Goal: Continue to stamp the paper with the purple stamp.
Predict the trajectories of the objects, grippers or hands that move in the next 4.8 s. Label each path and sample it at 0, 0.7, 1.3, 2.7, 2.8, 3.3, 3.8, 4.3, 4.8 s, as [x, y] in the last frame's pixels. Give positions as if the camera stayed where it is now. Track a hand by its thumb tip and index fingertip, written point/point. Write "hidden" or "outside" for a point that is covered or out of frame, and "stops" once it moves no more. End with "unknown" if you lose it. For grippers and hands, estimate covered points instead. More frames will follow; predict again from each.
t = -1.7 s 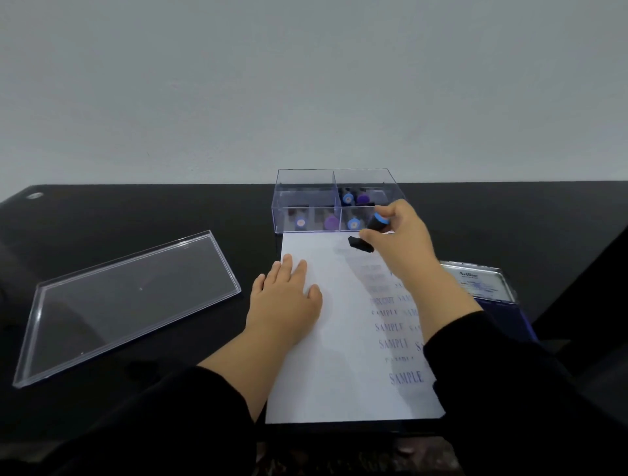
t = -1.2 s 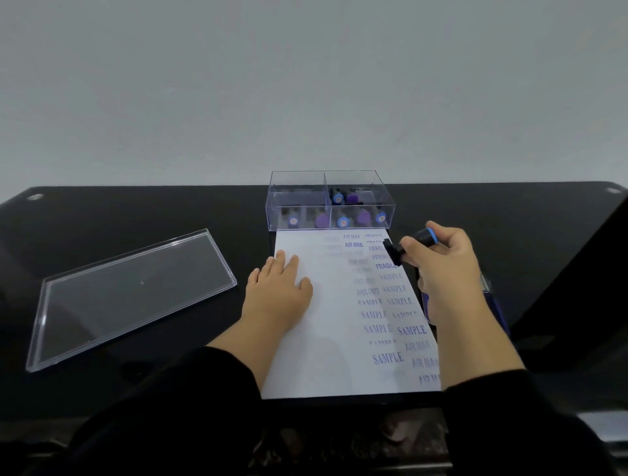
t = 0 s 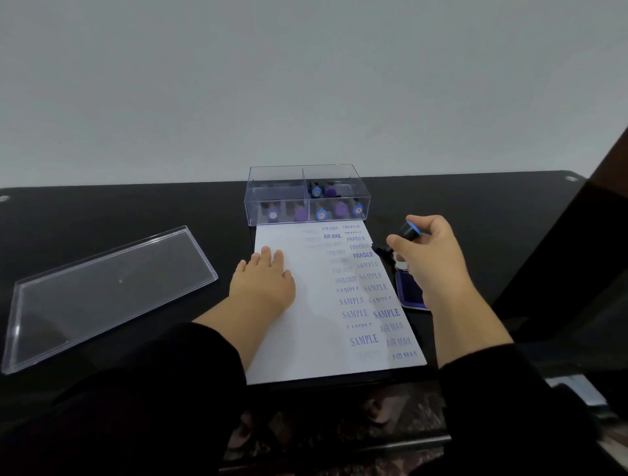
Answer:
black stamp with blue cap: [398, 240] [456, 263] [434, 277] [433, 274] [433, 273] [434, 275] [438, 270] [432, 275] [433, 275]
left hand: [282, 267]/[275, 244] [290, 271]/[289, 249] [292, 271]/[291, 247] [291, 270]/[290, 248] [291, 269]/[290, 247] [289, 270]/[278, 247] stops
right hand: [389, 234]/[407, 215] [444, 261]/[452, 258] [439, 276]/[434, 274] [438, 276]/[434, 273] [440, 275]/[434, 273] [437, 277]/[434, 274] [432, 268]/[438, 264] [436, 270]/[439, 268] [438, 273]/[438, 266]

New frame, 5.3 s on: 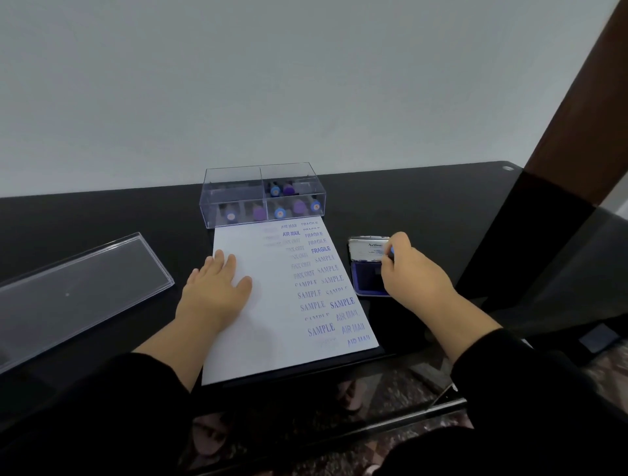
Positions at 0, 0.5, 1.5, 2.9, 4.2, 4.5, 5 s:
black stamp with blue cap: [389, 258] [308, 211] [271, 239] [267, 240] [266, 240] [267, 240] [297, 208]
right hand: [390, 254]/[392, 256] [300, 203]/[302, 203] [261, 233]/[265, 232] [266, 233]/[268, 236] [265, 231]/[267, 234] [265, 231]/[267, 233] [295, 196]/[294, 199]

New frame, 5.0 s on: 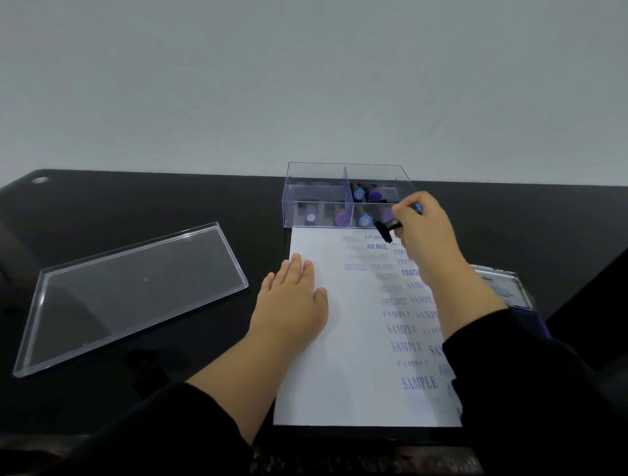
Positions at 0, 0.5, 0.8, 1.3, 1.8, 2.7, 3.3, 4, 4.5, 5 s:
black stamp with blue cap: [398, 222] [404, 233] [405, 233] [400, 233] [399, 230] [518, 285] [505, 305] [502, 301] [505, 303] [509, 300]
left hand: [318, 281]/[307, 252] [317, 281]/[306, 251] [317, 281]/[307, 251] [317, 281]/[306, 252] [317, 281]/[307, 251] [316, 281]/[304, 253] [318, 282]/[306, 254] [318, 284]/[306, 256] [317, 299]/[306, 266] [312, 305]/[304, 271]
right hand: [397, 207]/[398, 211] [403, 226]/[404, 231] [404, 227]/[401, 230] [401, 225]/[402, 228] [402, 219]/[404, 219] [503, 279]/[509, 282] [513, 311]/[506, 302] [507, 309]/[504, 298] [514, 308]/[508, 302] [505, 296]/[511, 292]

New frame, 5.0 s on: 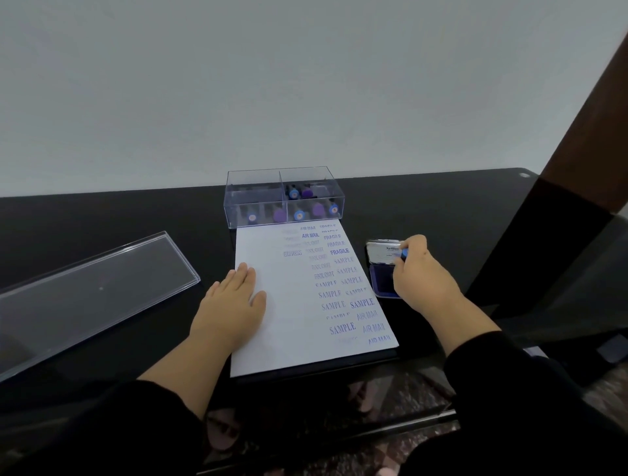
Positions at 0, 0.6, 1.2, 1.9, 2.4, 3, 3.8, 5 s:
black stamp with blue cap: [402, 259] [341, 234] [291, 248] stops
right hand: [400, 257]/[403, 253] [332, 228]/[338, 218] [287, 240]/[288, 232] [286, 241]/[290, 243] stops

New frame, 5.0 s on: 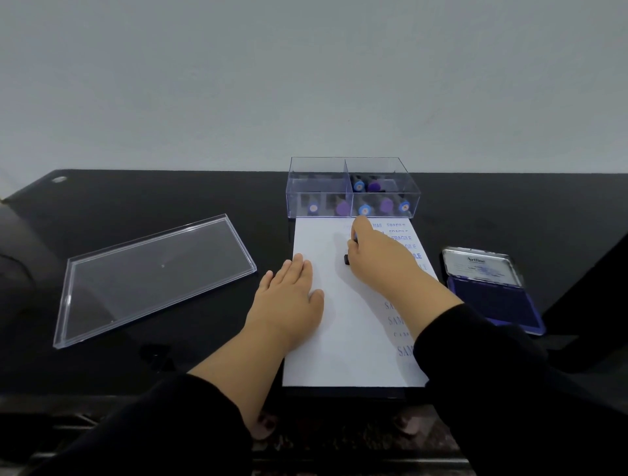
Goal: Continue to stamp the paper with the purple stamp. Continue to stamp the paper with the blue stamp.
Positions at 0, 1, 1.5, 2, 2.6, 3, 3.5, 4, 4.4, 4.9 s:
black stamp with blue cap: [352, 248] [406, 229] [407, 232] [409, 219] [423, 170] [401, 146] [387, 165] [386, 177] [390, 181] [392, 183]
left hand: [314, 283]/[306, 252] [313, 283]/[305, 252] [314, 283]/[306, 252] [315, 284]/[306, 253] [352, 193]/[345, 165] [344, 171]/[338, 158] [339, 179]/[335, 163] stops
right hand: [354, 238]/[357, 239] [407, 224]/[407, 229] [406, 228]/[403, 233] [411, 216]/[407, 218] [417, 169]/[415, 161] [406, 150]/[394, 142] [387, 167]/[387, 167] [382, 175]/[385, 173] [383, 174]/[393, 180] [383, 171]/[388, 177]

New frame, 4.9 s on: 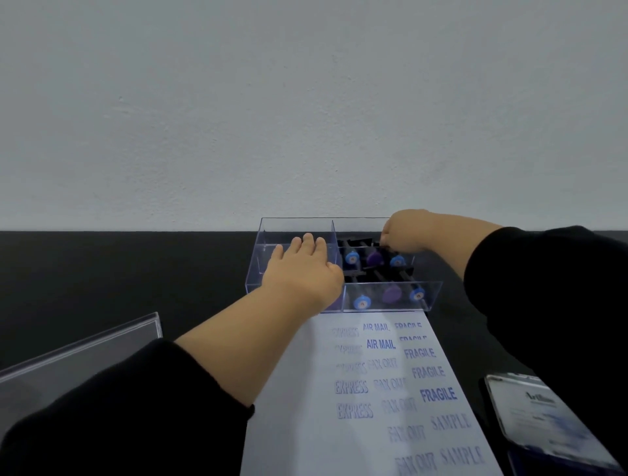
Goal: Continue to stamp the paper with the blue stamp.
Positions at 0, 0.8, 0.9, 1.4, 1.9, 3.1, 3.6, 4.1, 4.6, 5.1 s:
black stamp with purple cap: [333, 301] [333, 301] [333, 301] [329, 293] [338, 256] [624, 467] outside outside outside [574, 463]
left hand: [327, 259]/[319, 231] [280, 255]/[278, 235] [280, 259]/[279, 234] [279, 261]/[279, 235] [278, 261]/[271, 237] outside/[308, 408] outside/[310, 410] outside/[311, 412] outside/[300, 409] outside/[288, 408]
right hand: [384, 237]/[390, 243] [313, 259]/[311, 267] [309, 263]/[320, 280] [306, 261]/[315, 278] [322, 235]/[317, 240] [587, 451]/[579, 394] [618, 468]/[626, 442] [607, 472]/[610, 450] outside/[609, 440] [544, 444]/[565, 429]

